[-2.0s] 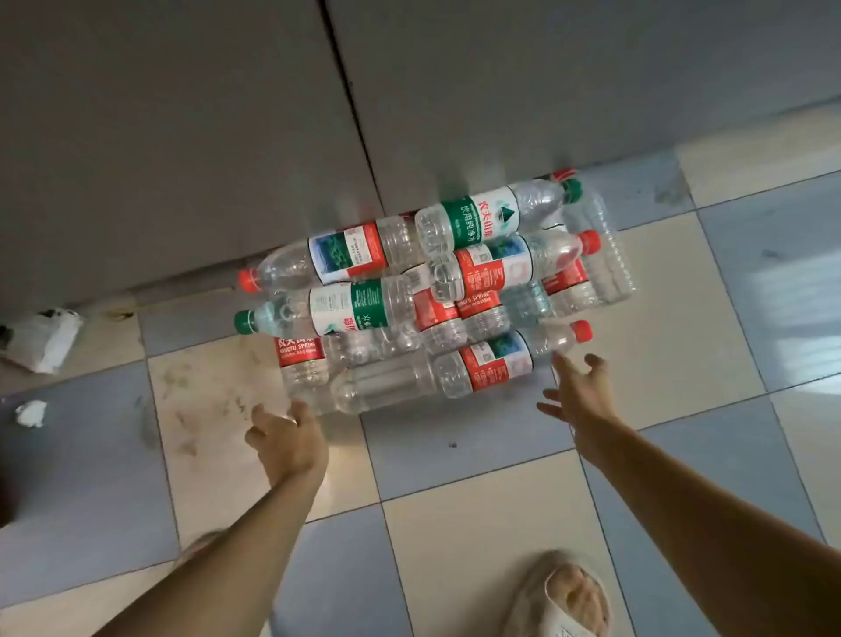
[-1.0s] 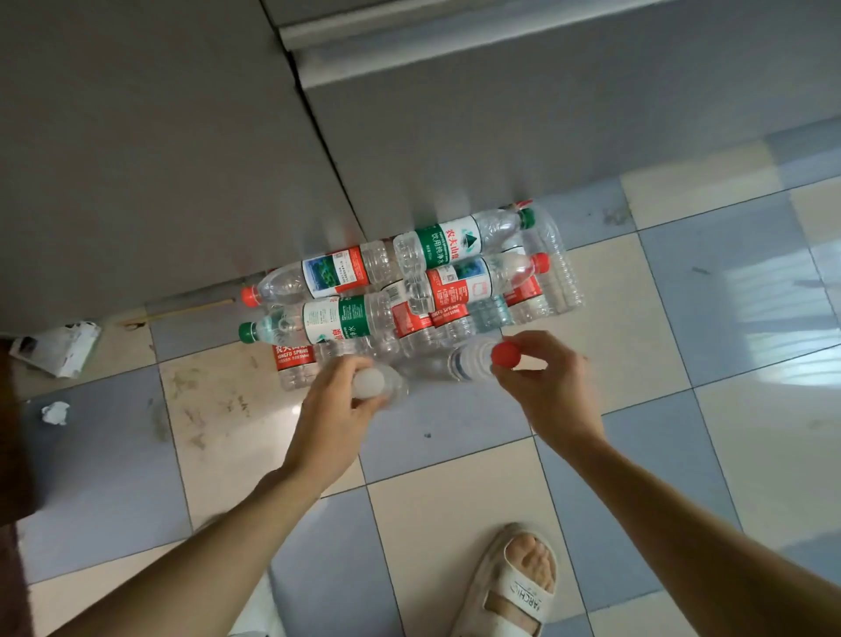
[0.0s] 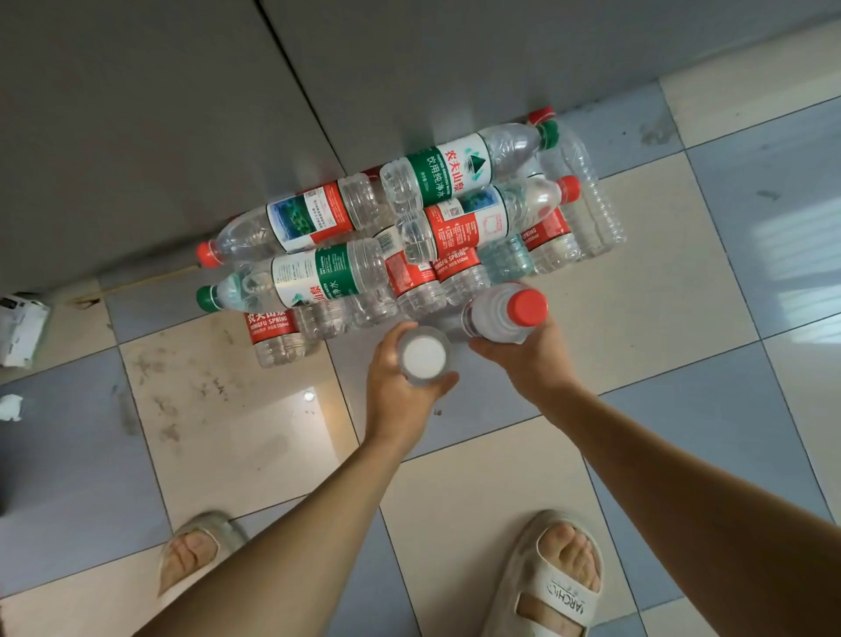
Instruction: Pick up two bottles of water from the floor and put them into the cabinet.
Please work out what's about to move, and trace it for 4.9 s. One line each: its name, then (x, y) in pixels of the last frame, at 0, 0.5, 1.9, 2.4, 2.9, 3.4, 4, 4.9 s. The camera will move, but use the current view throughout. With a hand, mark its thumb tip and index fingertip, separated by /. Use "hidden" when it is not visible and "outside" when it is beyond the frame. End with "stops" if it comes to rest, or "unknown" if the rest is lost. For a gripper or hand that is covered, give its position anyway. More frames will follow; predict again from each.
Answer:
clear unlabeled bottle with white cap: (424, 355) (407, 342) hidden hidden hidden hidden hidden hidden
red-capped water bottle with red label: (499, 315) (557, 333) hidden hidden hidden hidden hidden hidden
left hand: (457, 376)/(415, 328) (462, 366)/(394, 310) unknown
right hand: (473, 348)/(499, 295) (503, 372)/(542, 306) unknown

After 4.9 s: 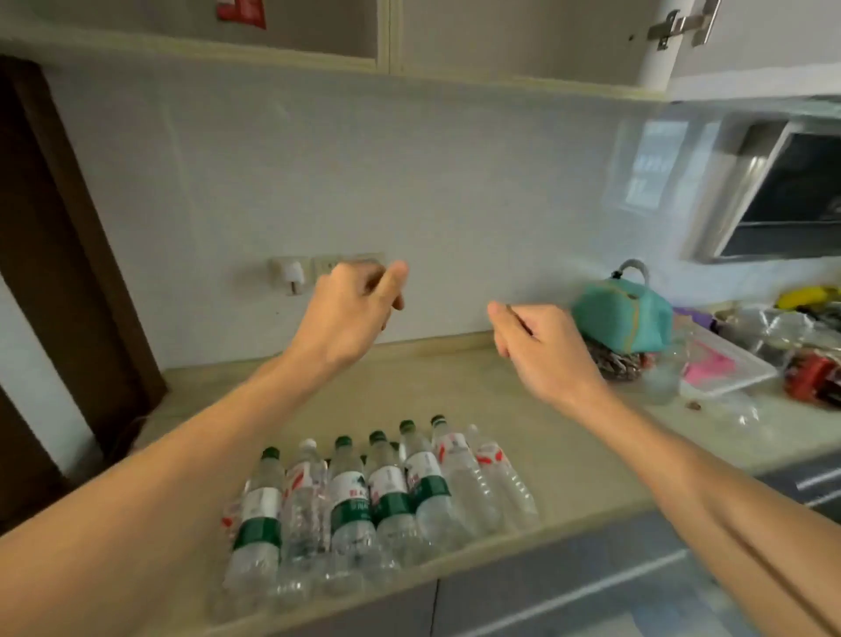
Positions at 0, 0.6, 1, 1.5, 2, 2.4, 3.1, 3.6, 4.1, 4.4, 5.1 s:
left hand: (402, 261)/(395, 311) outside outside outside outside outside outside outside outside outside outside
right hand: (492, 302)/(513, 357) outside outside outside outside outside outside outside outside outside outside

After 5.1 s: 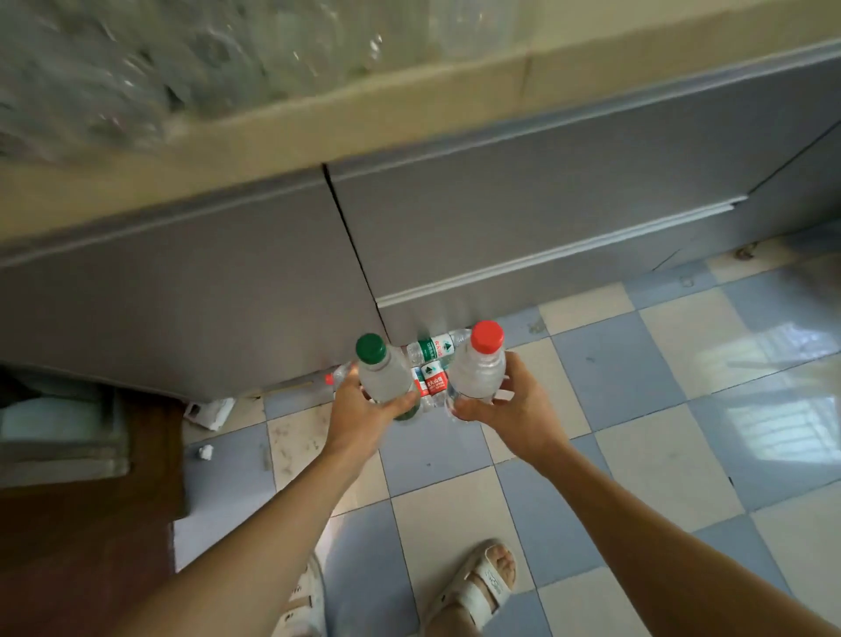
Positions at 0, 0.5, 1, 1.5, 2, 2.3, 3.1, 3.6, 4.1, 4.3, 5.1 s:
green-capped water bottle with green label: (386, 377) outside hidden hidden hidden hidden hidden hidden hidden hidden hidden

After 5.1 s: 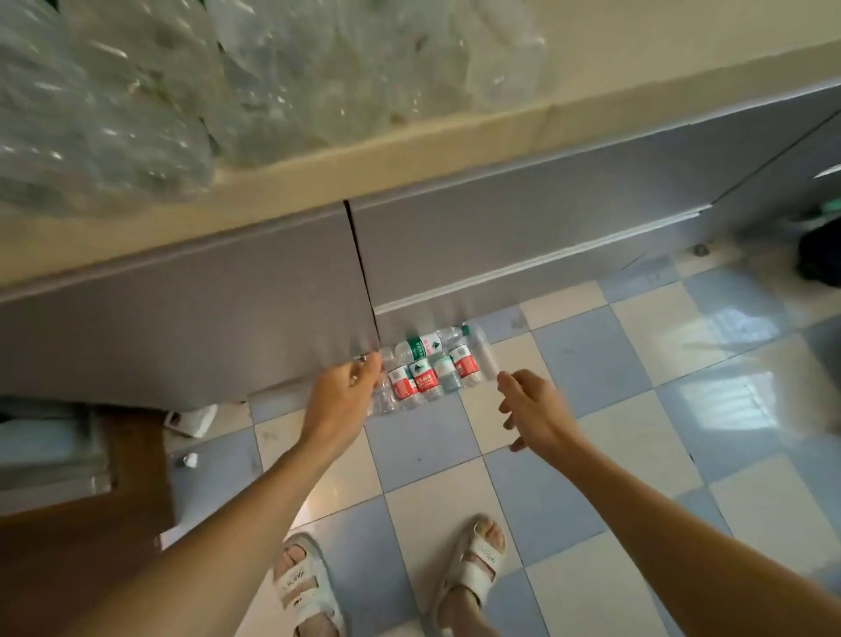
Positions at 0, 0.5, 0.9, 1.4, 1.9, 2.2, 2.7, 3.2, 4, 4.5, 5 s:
red-capped water bottle with red label: (360, 365) (360, 365) (360, 365) (360, 365) (358, 368) (359, 372) (395, 425) (404, 422) (403, 421) (401, 415) (382, 397)
green-capped water bottle with green label: (430, 344) (430, 344) (430, 344) (430, 344) (430, 347) (437, 366) (441, 418) (441, 416) (443, 413) (443, 414) (433, 400)
left hand: (377, 352)/(380, 384) (359, 389)/(351, 394) (346, 373)/(320, 376) (352, 365)/(320, 371) (320, 384)/(323, 385) (332, 379)/(328, 379) (401, 417)/(404, 409) (408, 431)/(413, 416) (415, 437)/(401, 413) (417, 431)/(402, 409) (405, 419)/(384, 397)
right hand: (500, 370)/(495, 383) (455, 374)/(457, 372) (442, 344)/(457, 334) (446, 333)/(468, 326) (456, 338)/(455, 344) (454, 356)/(462, 352) (439, 416)/(442, 402) (435, 426)/(444, 401) (428, 429)/(439, 405) (427, 430)/(439, 406) (415, 422)/(429, 390)

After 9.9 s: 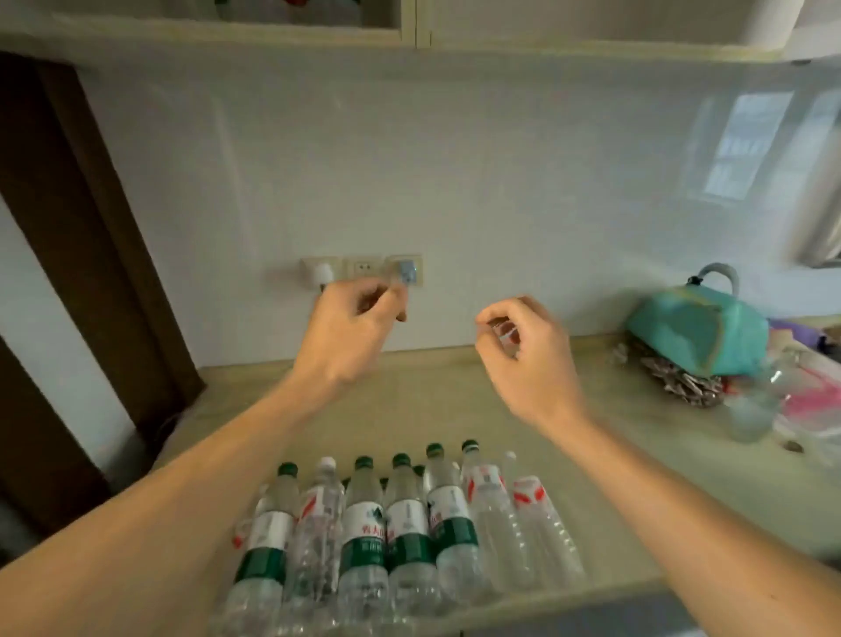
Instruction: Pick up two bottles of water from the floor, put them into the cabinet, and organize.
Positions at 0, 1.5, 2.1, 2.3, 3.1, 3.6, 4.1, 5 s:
left hand: (400, 289)/(398, 325) outside outside outside outside outside outside outside
right hand: (483, 331)/(478, 331) outside outside outside outside outside outside outside

